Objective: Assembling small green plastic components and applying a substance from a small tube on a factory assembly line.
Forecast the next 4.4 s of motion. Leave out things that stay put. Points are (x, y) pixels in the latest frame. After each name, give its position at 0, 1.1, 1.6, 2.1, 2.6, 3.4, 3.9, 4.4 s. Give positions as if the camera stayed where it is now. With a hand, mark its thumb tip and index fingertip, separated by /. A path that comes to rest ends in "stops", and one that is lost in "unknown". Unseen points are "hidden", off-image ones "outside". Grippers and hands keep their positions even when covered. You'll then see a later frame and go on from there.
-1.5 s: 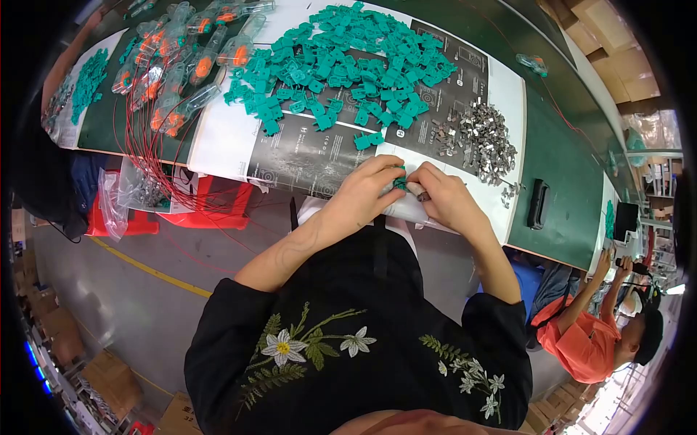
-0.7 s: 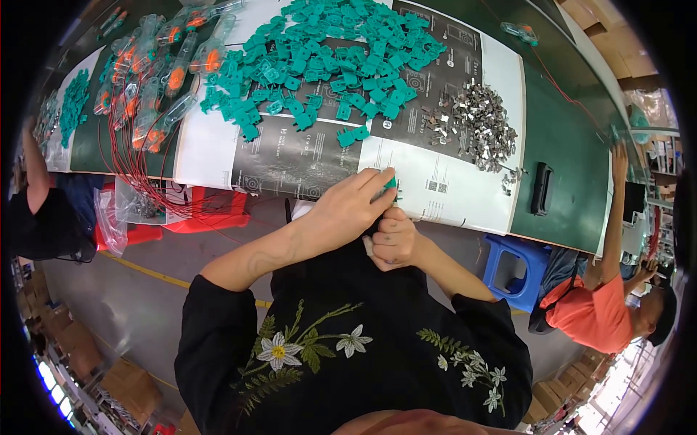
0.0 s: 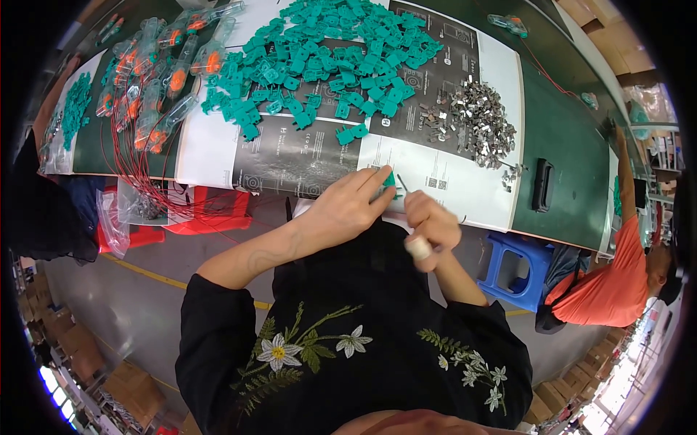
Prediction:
small dark-handled screwdriver: (405, 187) (409, 195) (408, 189) (406, 183) (403, 186) (395, 186) (398, 188) (420, 195)
right hand: (401, 237)/(420, 239) (487, 184)/(456, 216) (432, 133)/(425, 185) (467, 139)/(452, 180) (460, 139)/(450, 182) (437, 136)/(438, 182) (426, 140)/(436, 184) (480, 174)/(474, 199)

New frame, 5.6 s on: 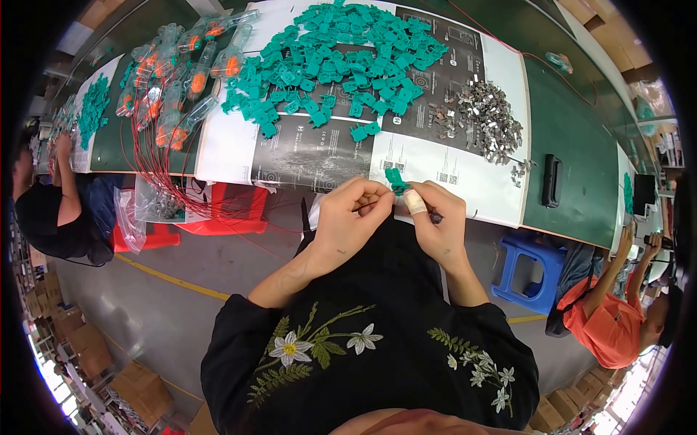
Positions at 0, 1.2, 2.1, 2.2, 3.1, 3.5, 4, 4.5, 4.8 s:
small dark-handled screwdriver: (435, 217) (422, 259) (573, 192) (581, 169) (485, 35) (598, 77) (489, 229) (402, 207) (362, 235)
green plastic component: (395, 181) (394, 249) (592, 158) (597, 138) hidden hidden hidden hidden hidden
clear and orange housing with wires: (200, 76) (200, 76) (216, 21) outside outside outside outside outside hidden
clear and orange housing with wires: hidden outside outside outside outside (221, 59) (199, 73) stops
left hand: (387, 199)/(384, 194) (384, 256)/(391, 241) (209, 23)/(208, 36) outside/(225, 2) (398, 17)/outside (204, 73)/(213, 41) (375, 238)/(390, 219) (337, 236)/(340, 218) (371, 178)/(375, 161)
right hand: (409, 193)/(407, 190) (391, 258)/(401, 249) (596, 161)/(589, 164) (600, 137)/(595, 140) outside unknown

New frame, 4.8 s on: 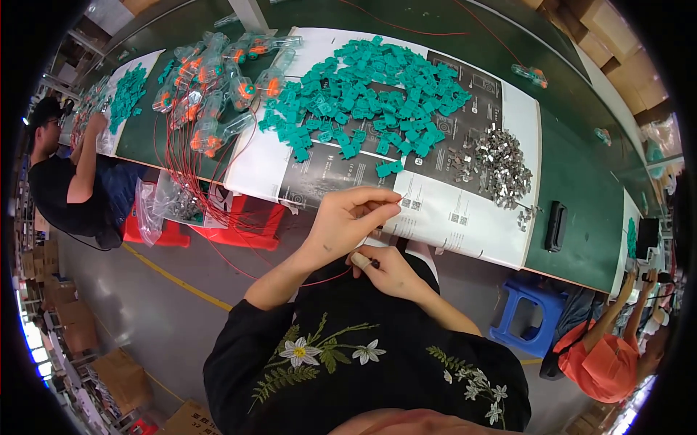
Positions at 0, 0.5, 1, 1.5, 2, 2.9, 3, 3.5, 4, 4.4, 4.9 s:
small dark-handled screwdriver: (374, 263) (444, 240) (446, 247) (450, 228) (454, 211) (475, 222) (474, 230) (465, 252) (459, 254) (457, 257) (455, 261)
green plastic component: (389, 169) (389, 169) (389, 169) (386, 167) (419, 203) stops
small metal contact clip: hidden hidden hidden hidden hidden (454, 210) (456, 212) (426, 231) (425, 231) (425, 233) (421, 242)
left hand: (390, 211)/(396, 196) (394, 228)/(401, 221) (398, 234)/(403, 230) (372, 222)/(380, 225) (390, 245)/(398, 245) (417, 217)/(419, 210) (415, 225)/(416, 218) (417, 236)/(417, 228) (416, 237)/(417, 229) (414, 238)/(414, 231) (413, 244)/(413, 236)
right hand: (355, 258)/(351, 262) (405, 232)/(405, 219) (408, 234)/(409, 227) (402, 179)/(396, 164) (448, 202)/(435, 186) (460, 214)/(460, 203) (457, 219)/(456, 205) (434, 238)/(435, 229) (428, 240)/(431, 233) unknown

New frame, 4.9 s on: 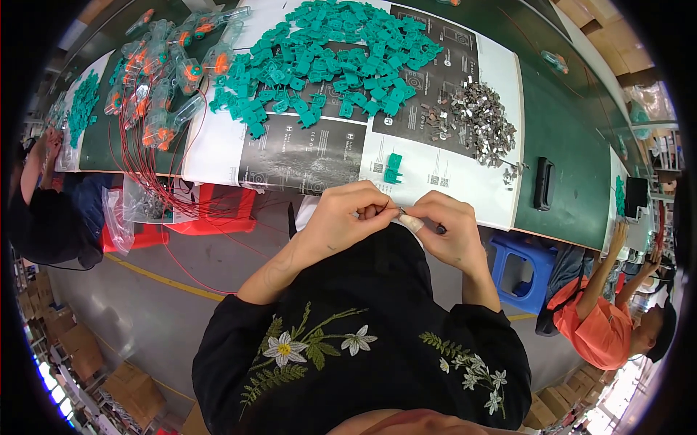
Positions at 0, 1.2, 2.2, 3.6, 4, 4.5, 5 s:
small dark-handled screwdriver: (440, 228) (441, 234) (418, 205) hidden (401, 192) (410, 185) (435, 168)
left hand: (391, 213)/(390, 205) (394, 229)/(399, 218) (388, 183)/(391, 174) (396, 186)/(395, 180) stops
right hand: (407, 221)/(407, 211) (411, 232)/(405, 224) (414, 198)/(404, 183) (371, 231)/(383, 244) (376, 231)/(390, 245) (476, 153)/(457, 190) (445, 155)/(433, 188)

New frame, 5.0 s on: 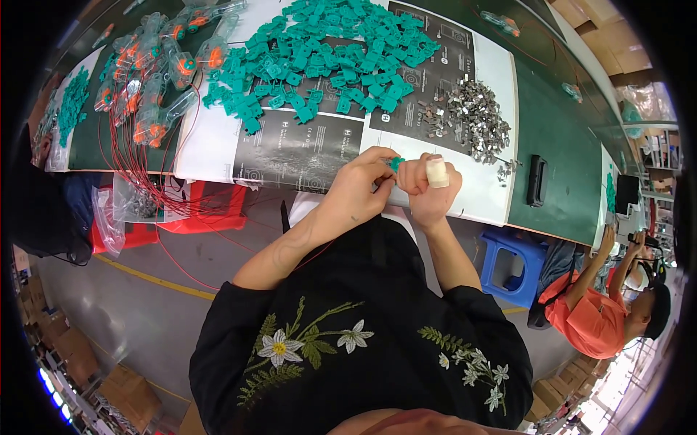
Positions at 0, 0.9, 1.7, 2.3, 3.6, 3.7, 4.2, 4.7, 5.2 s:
small dark-handled screwdriver: (431, 165) (463, 144) (463, 174) (431, 184) (423, 191) (423, 191) (428, 193) stops
green plastic component: (395, 165) (397, 166) (402, 162) (403, 161) (403, 168) (404, 169) (406, 174) stops
small metal contact clip: hidden hidden (439, 164) (408, 165) hidden hidden hidden hidden hidden
left hand: (388, 182)/(392, 177) (392, 181)/(394, 170) (397, 175)/(403, 164) (396, 174)/(401, 164) (396, 183)/(400, 173) (396, 181)/(400, 173) (402, 189)/(405, 176) stops
right hand: (443, 153)/(430, 185) (454, 140)/(455, 132) (447, 169)/(444, 161) (414, 178)/(420, 167) (420, 186)/(414, 173) (421, 187)/(415, 174) (424, 191)/(418, 177) (428, 194)/(420, 176) (429, 193)/(421, 178)

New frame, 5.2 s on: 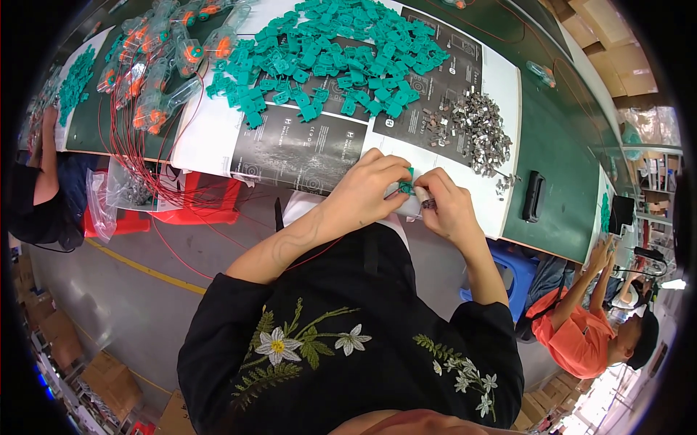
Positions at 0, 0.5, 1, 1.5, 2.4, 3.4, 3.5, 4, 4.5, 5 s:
small dark-handled screwdriver: (428, 203) (424, 201) (414, 198) (414, 196) (413, 192) (418, 192) (416, 193) (415, 188) (427, 201) (437, 211)
left hand: (403, 198)/(407, 179) (402, 198)/(406, 181) (396, 207)/(403, 191) (382, 210)/(396, 194) (383, 211)/(394, 193) (385, 209)/(398, 195) (385, 210)/(398, 195) (385, 208)/(397, 195) (390, 209)/(393, 197) (397, 212)/(398, 196)
right hand: (427, 202)/(421, 186) (425, 199)/(423, 187) (391, 244)/(415, 251) (372, 239)/(388, 251) (470, 181)/(450, 216) (479, 171)/(463, 208) (475, 172)/(459, 209) (465, 166)/(464, 201) (414, 191)/(434, 203) (417, 198)/(412, 199)

